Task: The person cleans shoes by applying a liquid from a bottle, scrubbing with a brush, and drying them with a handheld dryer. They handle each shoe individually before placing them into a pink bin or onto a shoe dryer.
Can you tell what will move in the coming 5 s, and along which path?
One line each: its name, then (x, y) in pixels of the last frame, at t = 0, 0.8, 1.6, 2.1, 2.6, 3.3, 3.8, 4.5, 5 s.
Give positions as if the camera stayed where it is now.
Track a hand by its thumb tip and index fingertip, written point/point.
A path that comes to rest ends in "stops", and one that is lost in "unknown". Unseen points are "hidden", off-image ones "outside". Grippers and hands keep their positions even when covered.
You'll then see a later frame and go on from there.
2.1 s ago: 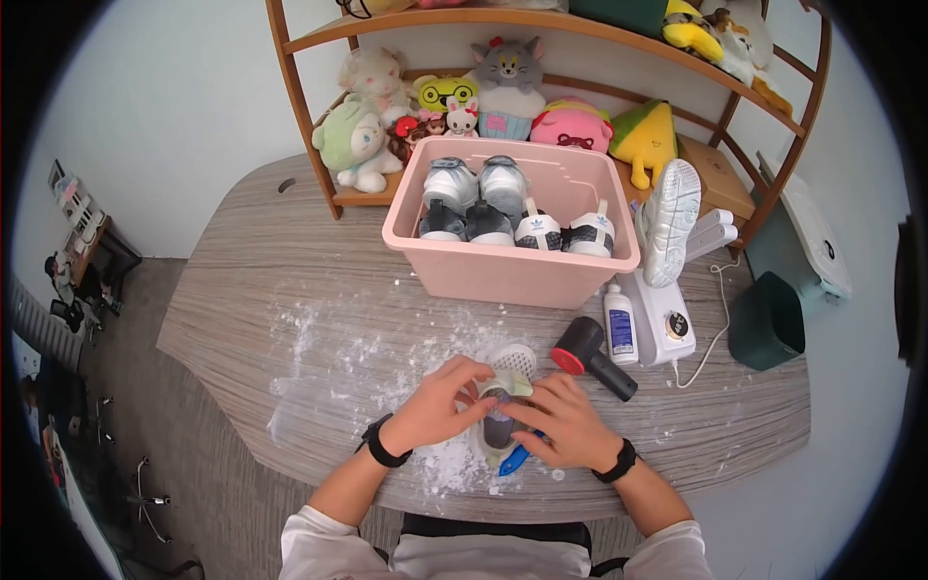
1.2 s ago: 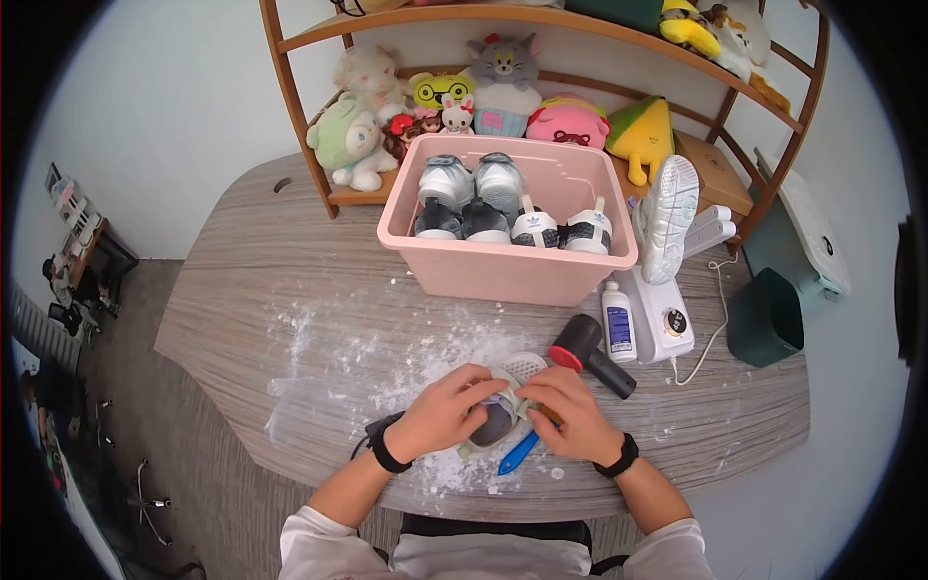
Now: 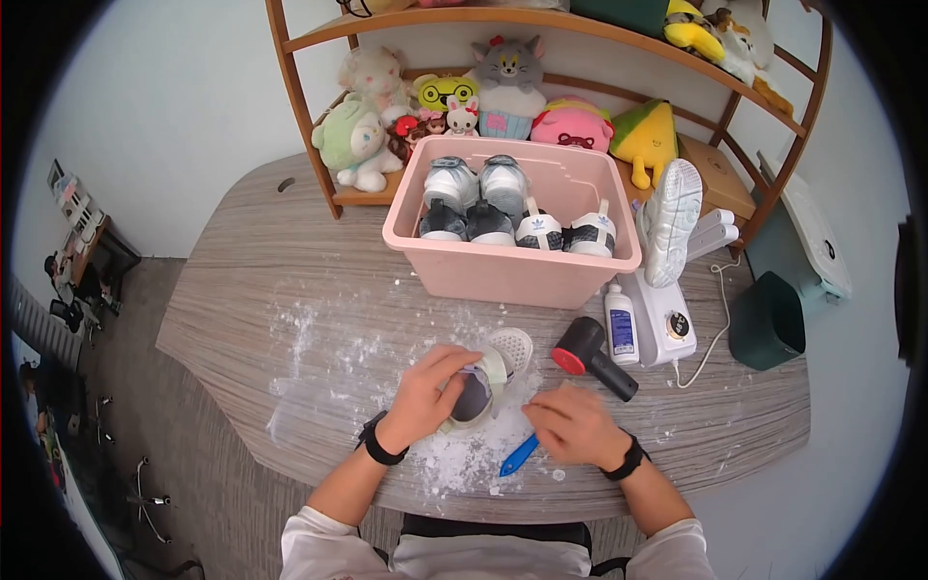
blue-handled brush: (528, 445) (527, 432) (586, 403) (574, 405) (577, 394) (593, 376) (595, 374) (600, 376) (592, 374)
left hand: (461, 377)/(478, 356) (465, 418)/(475, 345) (474, 401)/(460, 367) (487, 421)/(467, 375) (488, 418)/(469, 374) (477, 406)/(468, 356) (468, 404)/(465, 349) (462, 403)/(474, 351) unknown
right hand: (540, 423)/(529, 411) (551, 429)/(542, 419) (567, 409)/(577, 388) (579, 412)/(574, 398) (579, 397)/(575, 385) (594, 374)/(595, 365) (601, 369)/(599, 367) (605, 369)/(602, 369) (592, 369)/(591, 363)

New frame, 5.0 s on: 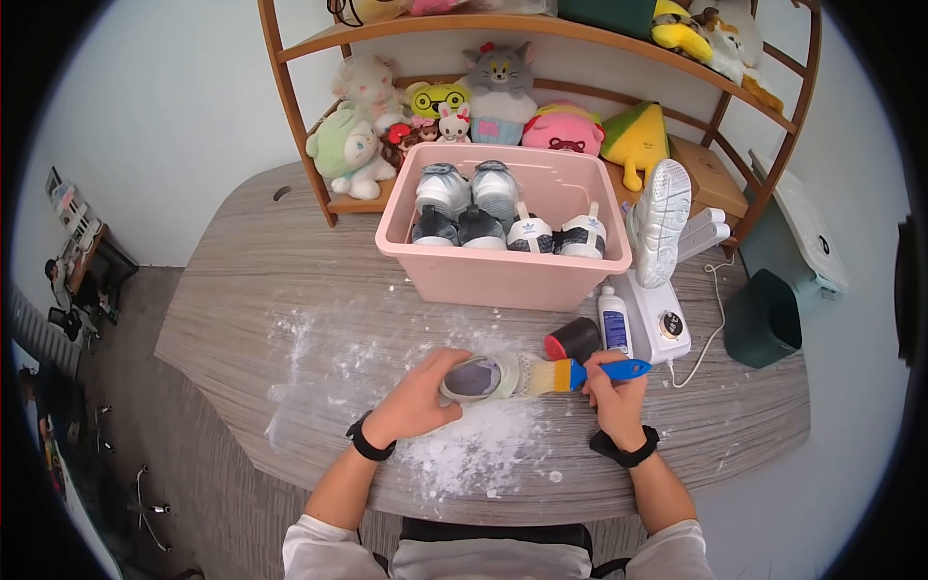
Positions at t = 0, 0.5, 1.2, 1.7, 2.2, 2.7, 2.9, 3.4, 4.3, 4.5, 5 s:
small white mesh shoe with pale green straps: (490, 378) (487, 379) (494, 385) (492, 380) (490, 373) (489, 375) (490, 376) (492, 373) (482, 380) (478, 380) (467, 368)
blue-handled brush: (584, 374) (564, 385) (589, 375) (599, 364) (575, 371) (566, 379) (590, 361) (573, 376) (567, 386) (564, 397) (533, 416)
right hand: (586, 371)/(585, 364) (571, 383)/(567, 375) (596, 364)/(593, 364) (603, 354)/(597, 354) (586, 367)/(579, 360) (582, 373)/(575, 365) (596, 359)/(592, 351) (582, 370)/(575, 367) (573, 384)/(571, 376) (566, 401)/(565, 390) (536, 447)/(533, 431)

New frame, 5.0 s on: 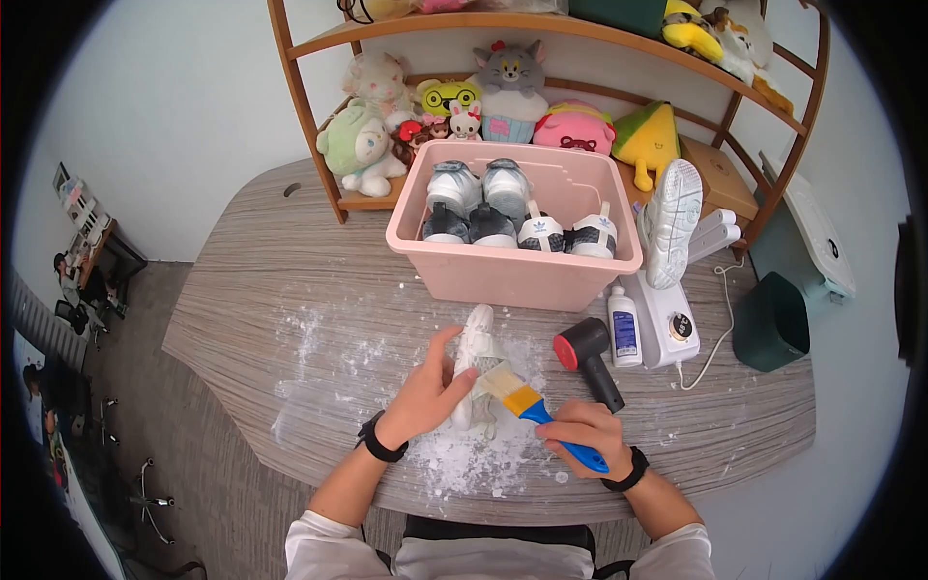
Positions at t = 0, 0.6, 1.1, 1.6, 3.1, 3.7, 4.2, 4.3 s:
small white mesh shoe with pale green straps: (476, 367) (464, 355) (460, 351) (461, 355) (479, 375) (484, 378) stops
blue-handled brush: (541, 416) (528, 433) (528, 443) (541, 422) (550, 395) stops
left hand: (472, 374)/(456, 330) (449, 356)/(433, 319) (440, 353)/(429, 317) (435, 353)/(439, 321) (456, 377)/(464, 356) (463, 384)/(470, 362) (473, 402)/(472, 393) (481, 412)/(477, 406)
right hand: (544, 447)/(540, 431) (541, 459)/(530, 453) (543, 461)/(535, 457) (554, 445)/(546, 441) (560, 413)/(548, 397) (557, 416)/(544, 404) (589, 380)/(584, 363) (610, 360)/(612, 341)

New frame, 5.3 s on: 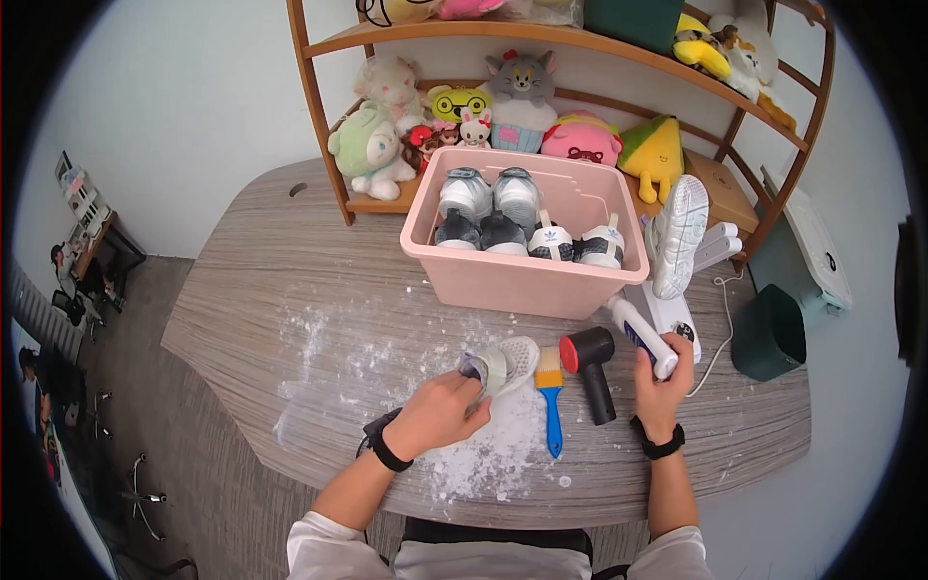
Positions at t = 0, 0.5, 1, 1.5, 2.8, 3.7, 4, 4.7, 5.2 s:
small white mesh shoe with pale green straps: (493, 373) (509, 389) (510, 392) (511, 393) (502, 385) (501, 385) (502, 383) (512, 374) (510, 373)
white bottle with blue label: (642, 336) (618, 362) (606, 363) (607, 363) (590, 393) (580, 407) (567, 419) (585, 388) (586, 388)
left hand: (487, 403)/(468, 401) (492, 420)/(477, 417) (490, 422)/(476, 419) (493, 423)/(474, 419) (494, 404)/(467, 405) (495, 404)/(469, 407) (496, 407)/(475, 405) (501, 430)/(504, 405) (501, 419)/(495, 403)
right hand: (640, 353)/(664, 337) (634, 353)/(636, 346) (605, 360)/(605, 364) (610, 354)/(607, 363) (577, 402)/(590, 373) (563, 416)/(578, 388) (548, 432)/(561, 403) (568, 399)/(588, 369) (569, 401)/(587, 370)

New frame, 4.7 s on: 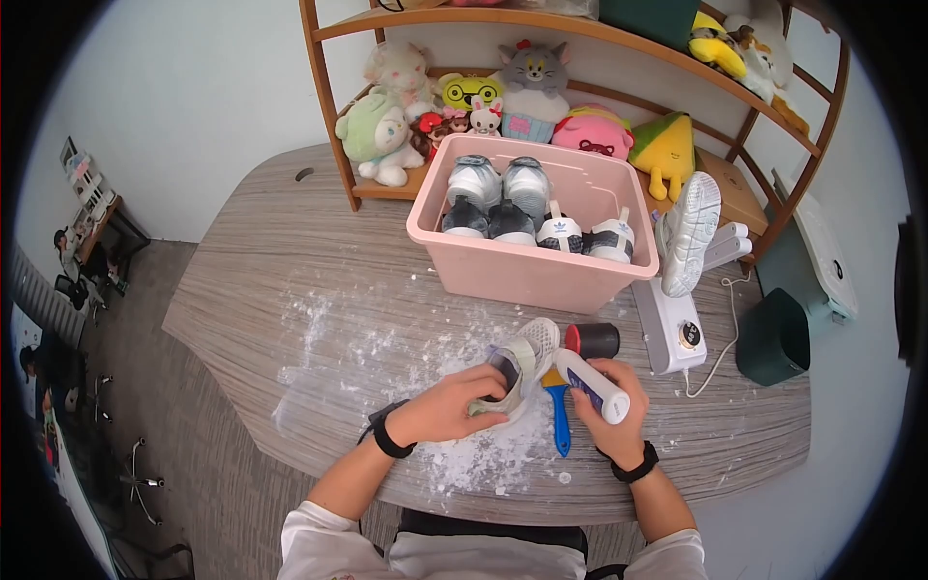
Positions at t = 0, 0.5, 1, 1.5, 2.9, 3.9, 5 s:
small white mesh shoe with pale green straps: (516, 367) (514, 365) (514, 364) (513, 364) (496, 353) (493, 350) (473, 349)
white bottle with blue label: (590, 384) (591, 384) (585, 395) (585, 397) (571, 421) (577, 416) (564, 425)
left hand: (503, 423)/(507, 398) (503, 413)/(498, 396) (501, 408)/(496, 390) (502, 406)/(494, 391) (503, 404)/(488, 390) (491, 401)/(487, 382) (499, 397)/(492, 373)
right hand: (572, 395)/(594, 364) (573, 396)/(592, 366) (569, 407)/(584, 376) (571, 410)/(584, 377) (556, 435)/(566, 398) (557, 437)/(573, 401) (547, 442)/(562, 406)

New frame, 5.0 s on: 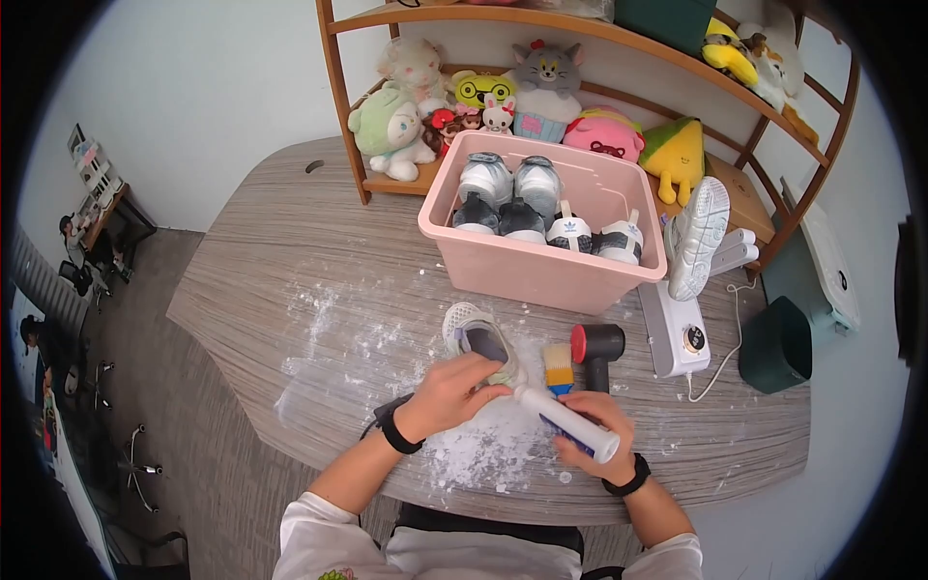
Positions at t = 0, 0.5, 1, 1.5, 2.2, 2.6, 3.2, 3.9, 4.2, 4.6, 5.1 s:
small white mesh shoe with pale green straps: (480, 345) (481, 337) (486, 345) (492, 346) (502, 356) (501, 353) (501, 355) (505, 352) (502, 350) (504, 348) (504, 342)
white bottle with blue label: (568, 423) (571, 404) (573, 402) (584, 389) (605, 371) (601, 374) (585, 387) (570, 406) (597, 371) stops
left hand: (504, 394)/(499, 370) (482, 380)/(503, 367) (457, 367)/(469, 310) (467, 369)/(474, 317) (481, 386)/(476, 333) (487, 385)/(474, 333) (479, 386)/(479, 338) (485, 384)/(477, 338) (488, 380)/(471, 338) (492, 381)/(474, 342) (487, 376)/(477, 331)
right hand: (551, 441)/(567, 404) (554, 416)/(569, 385) (554, 414)/(569, 383) (566, 399)/(582, 371) (590, 379)/(604, 356) (585, 385)/(601, 358) (568, 403)/(585, 370) (551, 422)/(565, 386) (583, 385)/(599, 356) (579, 390)/(597, 356) (581, 393)/(592, 354)

